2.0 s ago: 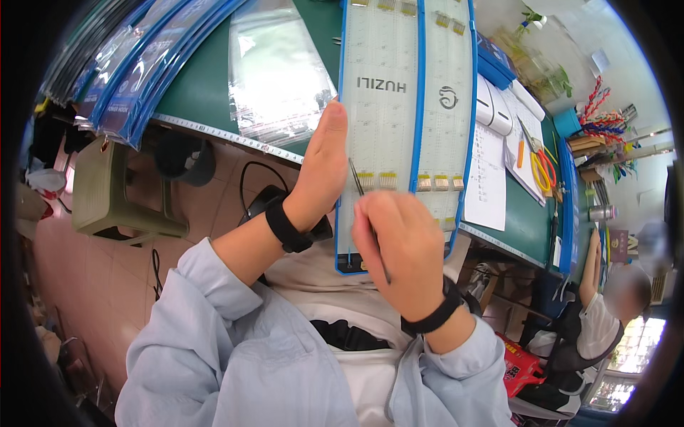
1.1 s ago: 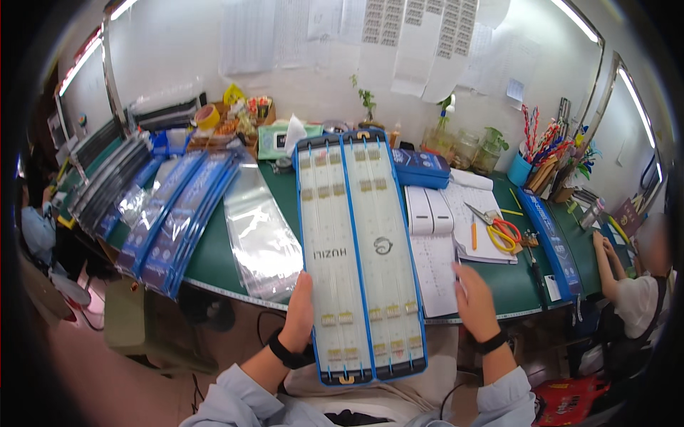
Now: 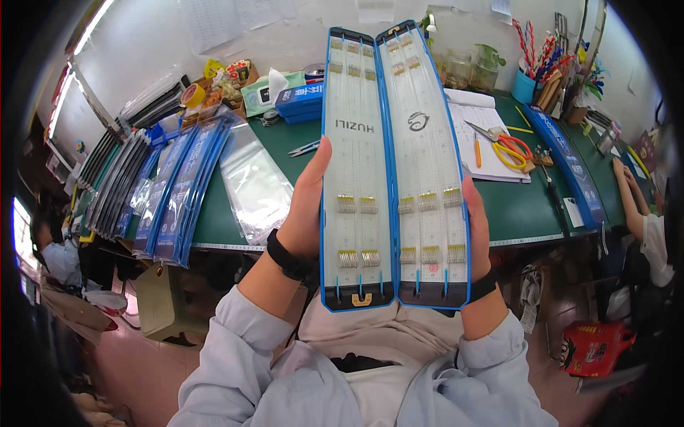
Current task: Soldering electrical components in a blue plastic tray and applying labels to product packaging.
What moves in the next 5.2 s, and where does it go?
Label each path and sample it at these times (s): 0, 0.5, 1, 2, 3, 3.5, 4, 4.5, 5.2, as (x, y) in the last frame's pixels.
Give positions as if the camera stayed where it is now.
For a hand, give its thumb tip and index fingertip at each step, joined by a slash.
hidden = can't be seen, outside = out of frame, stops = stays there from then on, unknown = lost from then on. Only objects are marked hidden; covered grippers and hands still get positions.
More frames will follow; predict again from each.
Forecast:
blue HUZILI hook case: (391, 160) (380, 162) (399, 167) (372, 183) (372, 183) (372, 183) (381, 197) (385, 198) (385, 207)
small white printed label: hidden hidden hidden hidden outside (367, 53) (208, 225) (208, 281) (235, 247)
left hand: (328, 138)/(380, 142) (356, 173)/(374, 151) (389, 61)/(363, 41) outside outside (409, 41)/(409, 17) (235, 215)/(232, 211) (231, 282)/(221, 290) (248, 233)/(233, 238)
right hand: (471, 175)/(422, 165) (371, 235)/(398, 189) (407, 212)/(398, 182) (459, 90)/(465, 65) outside (427, 93)/(419, 68) (405, 259)/(424, 225) (404, 265)/(426, 232) (442, 247)/(395, 244)

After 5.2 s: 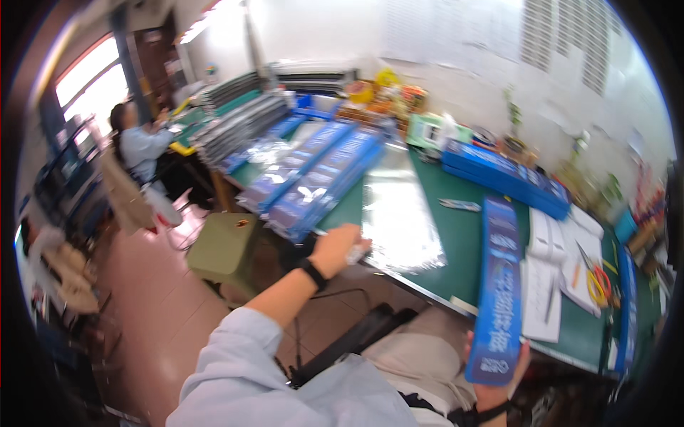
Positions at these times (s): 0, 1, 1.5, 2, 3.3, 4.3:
blue HUZILI hook case: (499, 288) (489, 292) (539, 304) (572, 399) (559, 314) (493, 359)
small white printed label: (354, 254) (327, 268) (338, 268) (347, 265) (365, 288) (413, 294)
clear plastic sleeve bag: (398, 208) (397, 220) (400, 221) (402, 221) (407, 236) (407, 233)
left hand: (375, 248)/(355, 244) (367, 256)/(356, 243) (373, 256)/(365, 244) (385, 259)/(388, 253) (408, 283)/(416, 275) (443, 262)/(458, 274)
right hand: (530, 340)/(498, 322) (489, 360)/(477, 344) (586, 395)/(609, 385) unknown

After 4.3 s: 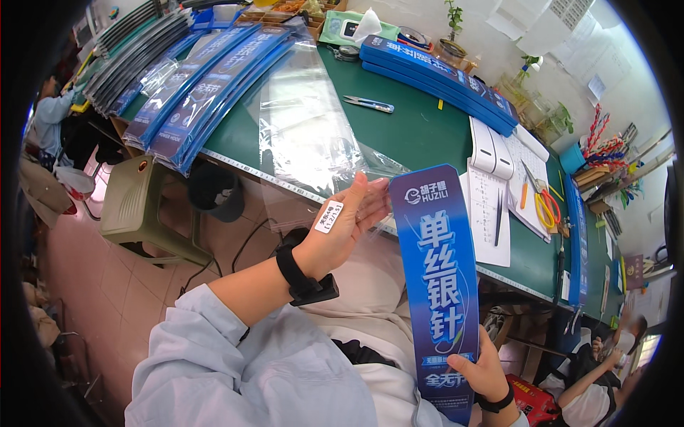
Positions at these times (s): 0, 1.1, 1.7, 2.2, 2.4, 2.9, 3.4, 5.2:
blue HUZILI hook case: (440, 290) (420, 295) (409, 295) (430, 231) (424, 213) (412, 186) (437, 181) (431, 196)
small white printed label: (329, 217) (315, 206) (309, 210) (374, 262) hidden hidden hidden (314, 300)
clear plastic sleeve bag: (315, 139) (334, 136) (356, 143) (416, 175) (425, 167) (420, 187) (447, 183) (434, 210)
left hand: (364, 173)/(386, 187) (379, 187)/(396, 170) (374, 207)/(402, 182) (437, 268)/(452, 247) (371, 79)/(453, 116) (402, 8)/(462, 41) (431, 122)/(494, 170) (366, 295)/(366, 257)
right hand: (451, 355)/(457, 330) (442, 364)/(440, 329) (438, 366)/(436, 334) (459, 297)/(456, 267) (466, 270)/(458, 242) (403, 394)/(456, 321) (397, 356)/(477, 312) (376, 315)/(378, 308)

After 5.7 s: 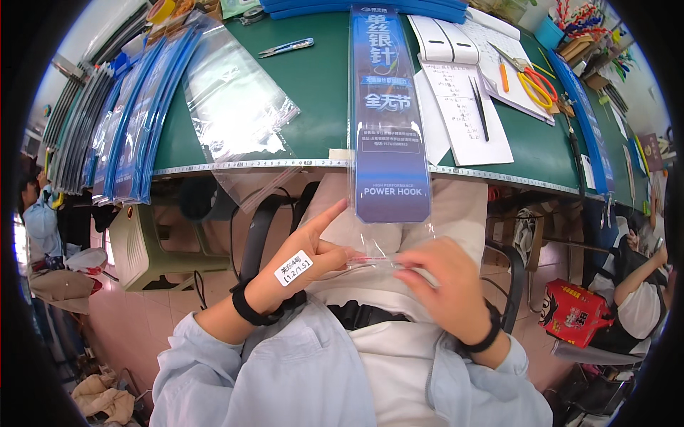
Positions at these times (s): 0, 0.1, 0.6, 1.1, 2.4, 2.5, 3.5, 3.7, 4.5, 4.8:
blue HUZILI hook case: (387, 109) (387, 109) (387, 109) (387, 109) (384, 112) (384, 112) (384, 112) (384, 111) (382, 111) (412, 99)
small white printed label: (293, 268) (291, 268) (289, 263) (280, 271) hidden hidden (303, 242) (298, 233) (306, 228) (316, 240)
clear plastic sleeve bag: (387, 125) (386, 125) (385, 126) (384, 125) (385, 124) (385, 124) (386, 115) (385, 113) (384, 109) (415, 97)
thin adhesive backing strip: (383, 260) (365, 259) (371, 259) hidden hidden hidden hidden hidden hidden hidden
left hand: (349, 253)/(338, 206) (346, 253)/(338, 206) (343, 246)/(333, 202) (327, 239)/(330, 198) (352, 230)/(367, 225) (355, 230)/(369, 225) (344, 199)/(337, 211) (342, 199)/(336, 210) (351, 189)/(373, 190) (364, 209)/(379, 191)
right hand: (406, 270)/(415, 260) (373, 266)/(378, 255) (386, 272)/(393, 263) (583, 260)/(585, 256) (420, 237)/(419, 229) (418, 237)/(419, 228) (435, 202)/(434, 216) (433, 200)/(432, 212) (431, 194)/(405, 189) (431, 218)/(450, 180)

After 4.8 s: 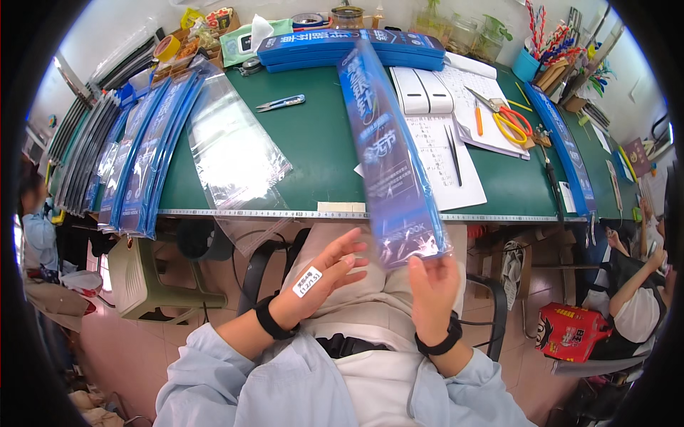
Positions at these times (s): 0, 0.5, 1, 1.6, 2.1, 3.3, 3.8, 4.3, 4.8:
blue HUZILI hook case: (391, 153) (330, 159) (329, 156) (333, 162) (342, 128) (339, 118) stops
small white printed label: (307, 281) (294, 263) (321, 274) (403, 271) (400, 275) (372, 215) (373, 213) (372, 211) (370, 203)
clear plastic sleeve bag: (391, 153) (331, 159) (329, 156) (333, 162) (342, 128) (339, 118) stops
left hand: (349, 254)/(363, 237) (336, 218)/(334, 181) (349, 225)/(358, 164) (334, 280)/(352, 265) (335, 229)/(343, 209) (344, 218)/(344, 208) (339, 219)/(349, 212) (339, 220)/(346, 212) (348, 216)/(326, 196)
right hand: (407, 260)/(424, 225) (345, 268)/(333, 247) (338, 268)/(341, 254) (419, 274)/(423, 260) (414, 275)/(425, 266) (389, 220)/(402, 213) (387, 217)/(405, 214) (389, 213)/(419, 182) (381, 208)/(423, 142)

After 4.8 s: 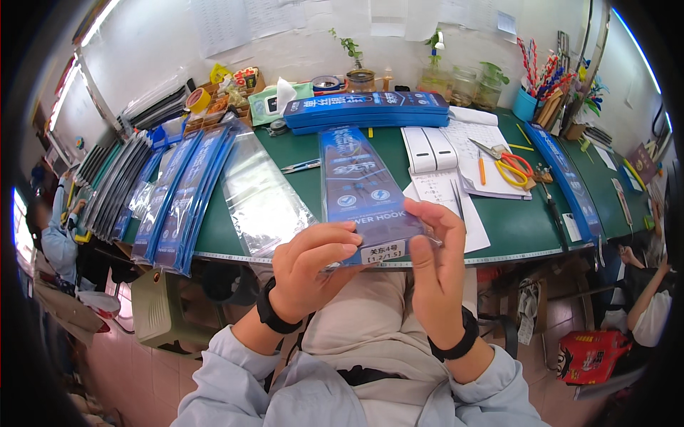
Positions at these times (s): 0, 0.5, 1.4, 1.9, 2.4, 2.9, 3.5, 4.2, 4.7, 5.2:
blue HUZILI hook case: (357, 187) (340, 198) (170, 184) (187, 188) (192, 186) stops
small white printed label: (383, 252) (373, 277) hidden hidden hidden hidden hidden hidden hidden hidden
clear plastic sleeve bag: (357, 187) (340, 198) (170, 184) (187, 188) (192, 186) stops
blue HUZILI hook case: (566, 181) (566, 181) (566, 181) (566, 181) (567, 179) (564, 177) (565, 184) (359, 191) (390, 215) (385, 215)
left hand: (367, 263)/(350, 247) (357, 290)/(344, 261) (150, 231)/(156, 218) (145, 236)/(146, 228) (177, 227)/(167, 211) unknown
right hand: (390, 256)/(421, 204) (435, 243)/(428, 217) (456, 308)/(450, 290) (577, 267)/(573, 259) (580, 233)/(599, 223) (571, 231)/(592, 221) (575, 269)/(570, 262) (405, 298)/(427, 233) (437, 232)/(415, 223) (446, 224)/(424, 211)

